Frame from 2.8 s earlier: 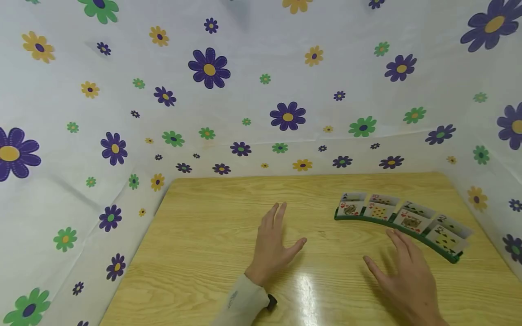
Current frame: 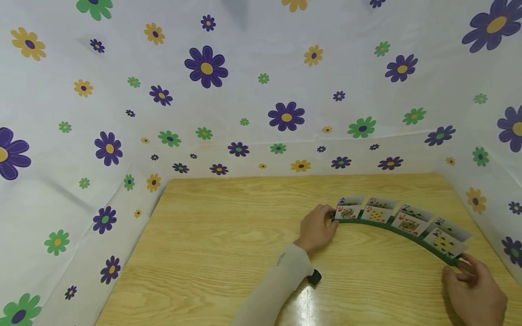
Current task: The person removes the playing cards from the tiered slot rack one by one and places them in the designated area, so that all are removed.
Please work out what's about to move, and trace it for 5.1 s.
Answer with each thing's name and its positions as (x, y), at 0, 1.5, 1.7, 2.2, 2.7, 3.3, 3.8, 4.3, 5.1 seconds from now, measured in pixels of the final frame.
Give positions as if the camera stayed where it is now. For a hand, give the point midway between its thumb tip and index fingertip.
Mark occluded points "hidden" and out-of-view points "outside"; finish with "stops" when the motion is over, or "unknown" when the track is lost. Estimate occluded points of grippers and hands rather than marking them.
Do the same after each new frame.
green curved card rack: (397, 231) (344, 226) (337, 225) (323, 224) (317, 225) stops
five of clubs card: (445, 244) (385, 229) (378, 227) (363, 225) (356, 225) (356, 225) (352, 226) (309, 251) (299, 263)
jack of hearts card: (409, 225) (354, 218) (348, 218) (333, 217) (327, 217) stops
eight of diamonds card: (376, 215) (326, 216) (319, 216) (306, 217) (300, 218) stops
queen of hearts card: (347, 213) (300, 220) (294, 221) (281, 223) (275, 224) stops
two of spades card: (452, 230) (388, 216) (380, 215) (364, 213) (357, 213) stops
seven of spades card: (416, 213) (357, 208) (350, 207) (335, 206) (328, 207) stops
left hand: (336, 214) (293, 226) (288, 227) (276, 230) (271, 231) stops
right hand: (456, 257) (397, 236) (390, 235) (373, 232) (367, 231) (367, 229) (358, 232) (318, 251) (311, 262)

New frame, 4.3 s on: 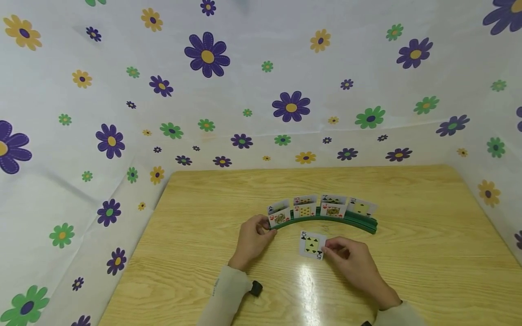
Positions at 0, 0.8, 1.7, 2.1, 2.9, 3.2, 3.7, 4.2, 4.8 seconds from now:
five of clubs card: (313, 245) (303, 257) stops
jack of hearts card: (333, 210) (333, 210) (333, 210) (332, 211) (332, 211) (329, 222) (328, 247) (327, 256) (328, 260)
right hand: (322, 245) (315, 256) (330, 231) (345, 208) (343, 209) (343, 215) (336, 229) (336, 239) (336, 243)

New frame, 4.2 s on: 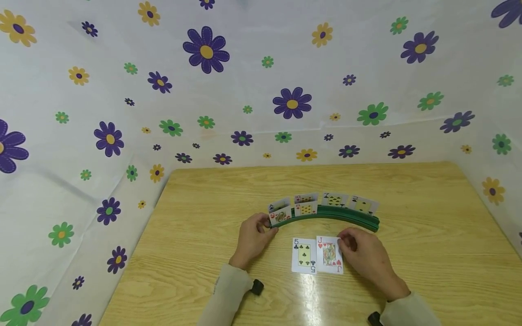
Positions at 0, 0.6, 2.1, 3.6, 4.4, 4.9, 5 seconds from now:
eight of diamonds card: (306, 209) (306, 209) (306, 209) (322, 213) (359, 243) (359, 260) (359, 260)
right hand: (337, 238) (337, 242) (321, 207) (336, 211) (365, 227) (363, 239) (362, 240)

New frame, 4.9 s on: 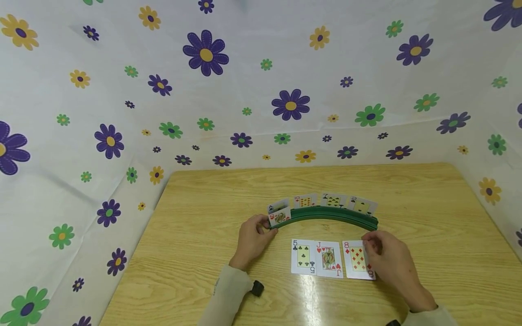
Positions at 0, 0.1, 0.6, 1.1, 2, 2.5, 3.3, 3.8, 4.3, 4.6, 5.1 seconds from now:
queen of hearts card: (280, 216) (280, 216) (280, 216) (280, 216) (280, 216) (280, 216) (280, 217) (280, 220) (283, 220) (291, 223) (314, 235)
right hand: (361, 239) (361, 240) (359, 242) (358, 241) (345, 235) (320, 224) (291, 208) (290, 212) (294, 213) (303, 215) (323, 220)

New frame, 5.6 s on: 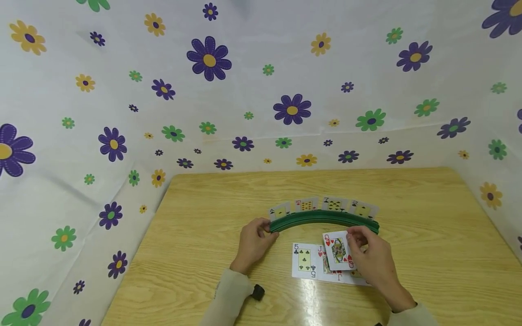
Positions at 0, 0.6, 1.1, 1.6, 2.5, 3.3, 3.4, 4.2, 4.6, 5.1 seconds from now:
queen of hearts card: (338, 251) (363, 263) (380, 267) stops
right hand: (346, 232) (371, 244) (388, 248) (393, 248) (392, 249) (370, 236) (372, 232) (374, 212) (375, 210) (369, 220)

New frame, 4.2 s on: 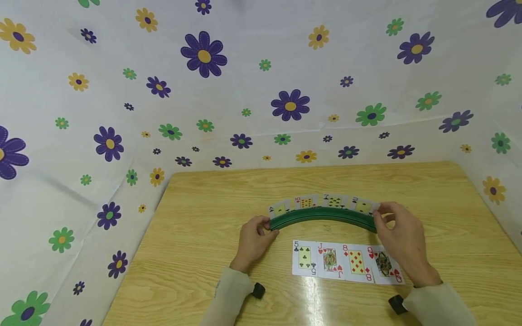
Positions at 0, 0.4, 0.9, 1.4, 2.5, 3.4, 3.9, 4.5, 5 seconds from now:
two of spades card: (364, 206) (364, 207) (358, 215) (339, 239) (305, 293) stops
right hand: (374, 209) (375, 207) (369, 217) (350, 241) (314, 279) (315, 276) (330, 246) (340, 211) (342, 198)

